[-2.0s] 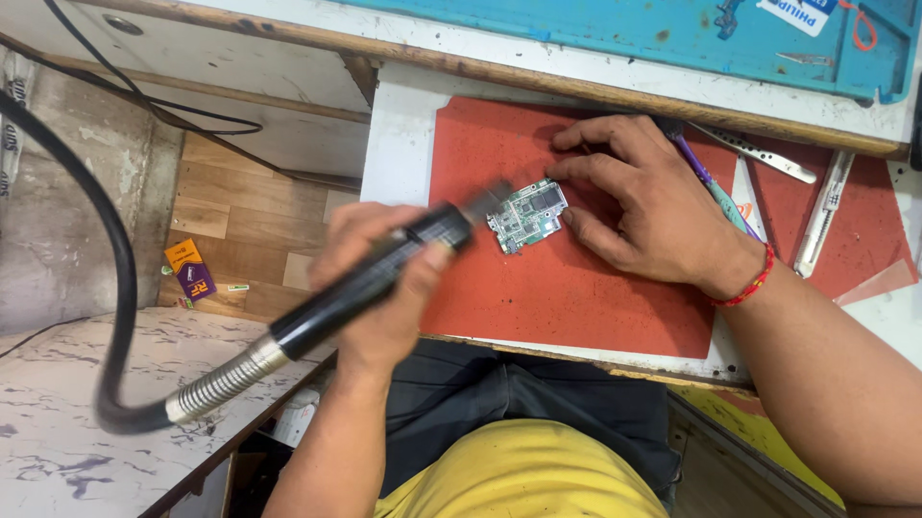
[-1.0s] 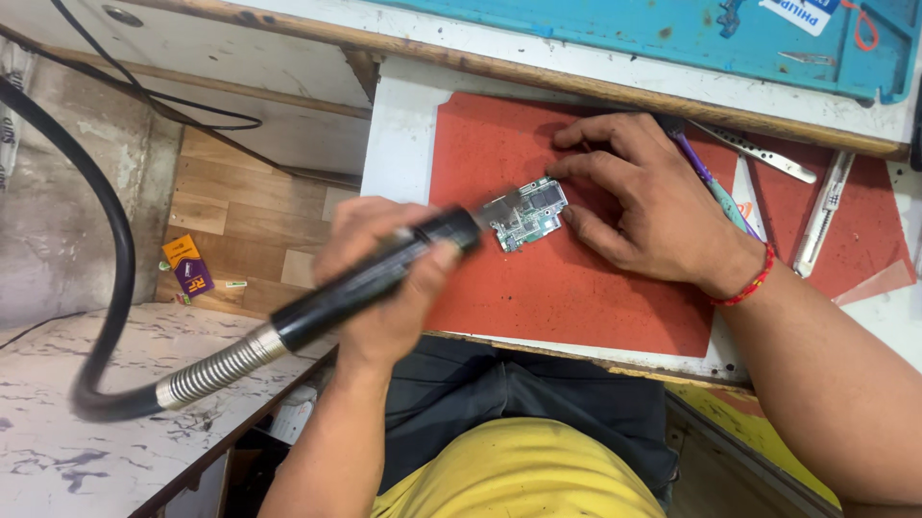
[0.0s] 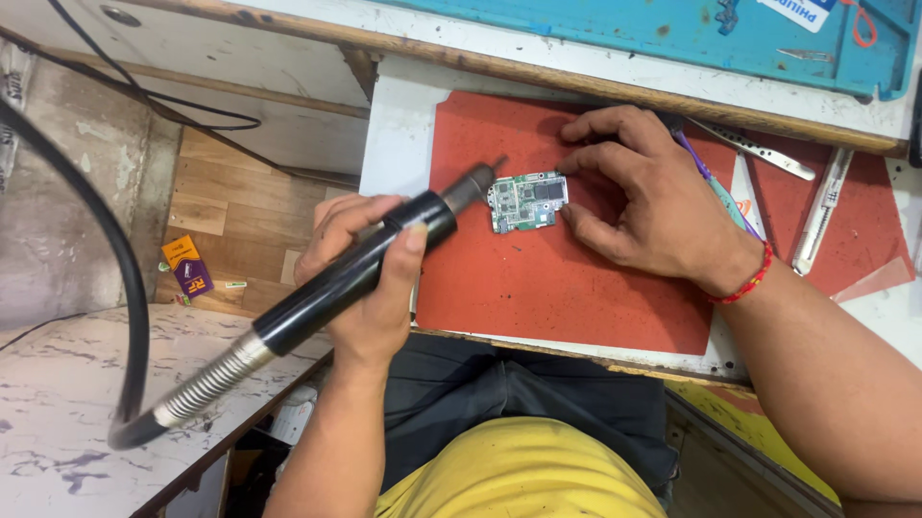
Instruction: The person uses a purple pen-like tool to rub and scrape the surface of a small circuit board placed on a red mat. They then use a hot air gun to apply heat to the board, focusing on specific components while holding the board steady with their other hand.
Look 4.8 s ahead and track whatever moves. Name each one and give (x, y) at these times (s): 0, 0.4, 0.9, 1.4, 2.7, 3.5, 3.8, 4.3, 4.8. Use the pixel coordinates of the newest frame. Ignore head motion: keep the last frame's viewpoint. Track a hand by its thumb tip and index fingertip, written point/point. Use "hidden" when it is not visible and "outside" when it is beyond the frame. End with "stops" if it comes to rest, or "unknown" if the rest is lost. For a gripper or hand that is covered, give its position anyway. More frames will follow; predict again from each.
black hot air gun: (356, 273) (377, 293) (365, 281) (364, 278) (362, 281) (374, 290) (372, 283) (381, 287) (374, 277)
small green circuit board: (527, 201) (532, 192) (545, 208) (547, 203) (544, 207) (541, 199) (540, 204) (536, 199) (531, 201)
left hand: (433, 246)/(409, 219) (447, 256)/(430, 226) (430, 238)/(418, 219) (437, 238)/(421, 215) (434, 255)/(423, 229) (441, 252)/(430, 230) (438, 246)/(421, 225) (453, 257)/(433, 227) (448, 245)/(426, 214)
right hand: (572, 213)/(565, 167) (562, 228)/(551, 153) (574, 236)/(554, 173) (581, 231)/(554, 166) (589, 229)/(555, 171) (582, 228)/(556, 162) (583, 229)/(555, 167) (578, 228)/(554, 164) (577, 213)/(554, 162)

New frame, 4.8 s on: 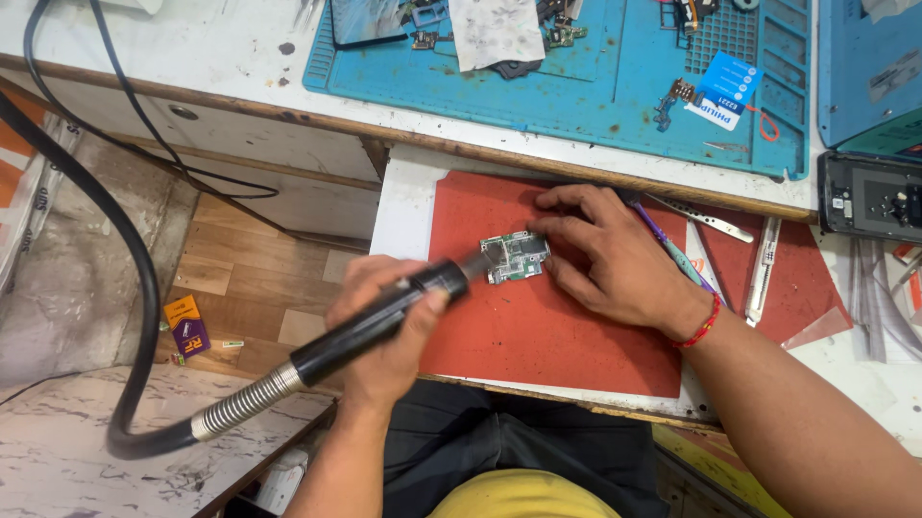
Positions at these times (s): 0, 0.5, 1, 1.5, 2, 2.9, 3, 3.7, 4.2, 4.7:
left hand: (443, 294)/(424, 268) (447, 293)/(425, 266) (451, 294)/(432, 272) (451, 300)/(435, 276) (450, 300)/(430, 273) (434, 295)/(424, 279) (442, 309)/(433, 287) (444, 303)/(434, 284) (446, 304)/(433, 283) (436, 294)/(422, 271)
right hand: (553, 266)/(532, 223) (551, 272)/(531, 232) (553, 271)/(531, 234) (553, 274)/(531, 236) (552, 273)/(534, 233) (549, 288)/(530, 236) (548, 290)/(528, 238) (557, 287)/(531, 237) stops

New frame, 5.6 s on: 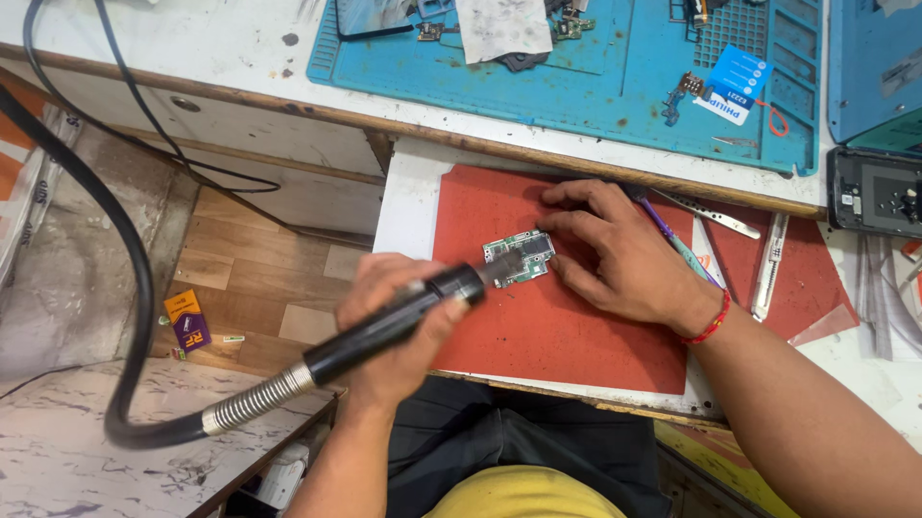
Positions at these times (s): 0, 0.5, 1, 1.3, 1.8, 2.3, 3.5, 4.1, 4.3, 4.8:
left hand: (457, 298)/(437, 273) (467, 307)/(447, 277) (477, 306)/(454, 275) (455, 296)/(433, 268) (455, 314)/(438, 287) (450, 313)/(438, 287) (457, 297)/(440, 269) (464, 303)/(445, 274) stops
right hand: (560, 266)/(540, 222) (556, 271)/(537, 229) (555, 270)/(538, 229) (560, 272)/(538, 230) (562, 286)/(535, 228) (563, 276)/(549, 228) (560, 288)/(544, 239) (565, 281)/(543, 234) stops

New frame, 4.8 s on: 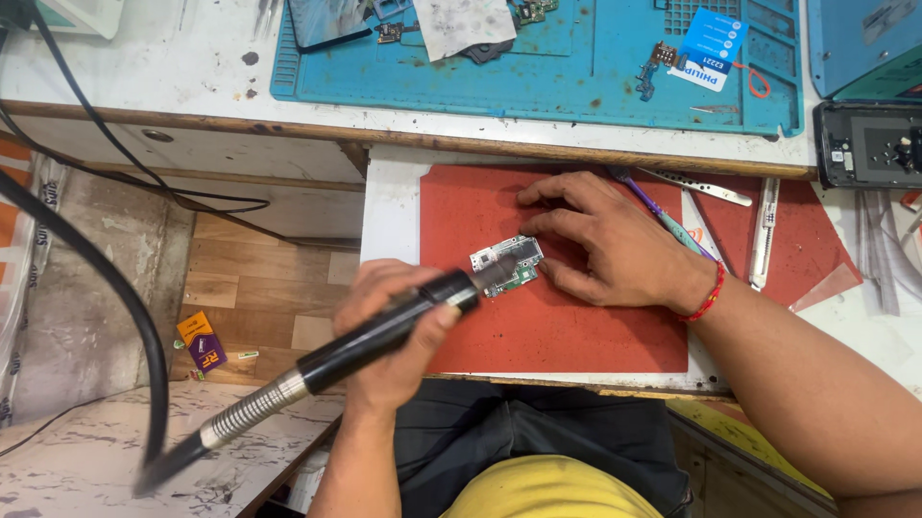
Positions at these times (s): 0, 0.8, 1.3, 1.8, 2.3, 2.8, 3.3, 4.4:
black hot air gun: (388, 331) (356, 341) (376, 336) (377, 336) (374, 329) (369, 323) (369, 323) (378, 328)
small green circuit board: (509, 265) (512, 247) (518, 248) (523, 245) (521, 252) (516, 260) (514, 258) (506, 263)
left hand: (456, 306)/(433, 279) (407, 297)/(393, 279) (430, 300)/(415, 279) (429, 308)/(419, 288) (428, 297)/(418, 281) (426, 293)/(411, 273) (433, 294)/(415, 274) (446, 306)/(427, 278)

